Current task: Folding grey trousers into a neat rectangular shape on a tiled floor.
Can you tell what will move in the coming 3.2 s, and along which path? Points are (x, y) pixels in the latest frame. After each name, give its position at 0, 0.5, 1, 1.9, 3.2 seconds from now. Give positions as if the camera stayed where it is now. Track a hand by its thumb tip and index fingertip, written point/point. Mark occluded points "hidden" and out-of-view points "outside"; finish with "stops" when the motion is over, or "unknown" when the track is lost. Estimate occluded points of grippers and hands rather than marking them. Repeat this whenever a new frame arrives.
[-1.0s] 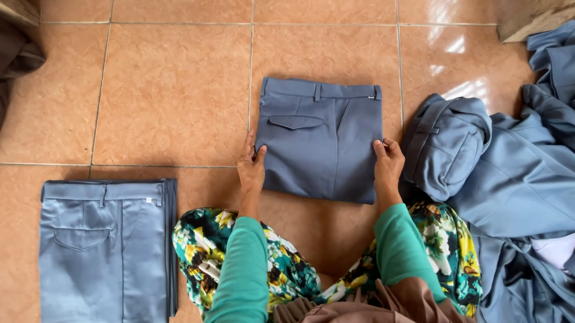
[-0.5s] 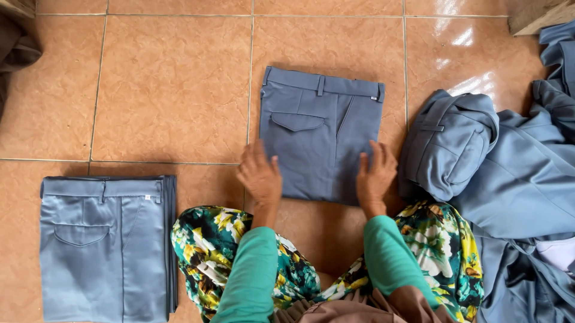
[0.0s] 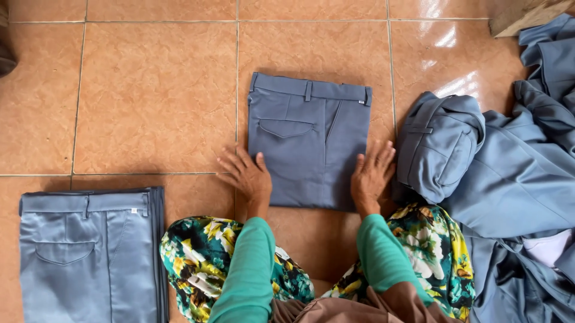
folded grey trousers: (308, 142) (308, 142) (308, 150) (281, 194) (69, 295)
left hand: (263, 154)/(242, 142) (266, 155)/(247, 145) (324, 201)/(320, 206) (228, 251)/(234, 237) (113, 314)/outside
right hand: (359, 157)/(374, 141) (359, 143)/(370, 126) (339, 195)/(366, 177) (346, 117)/(352, 107) (147, 218)/(131, 201)

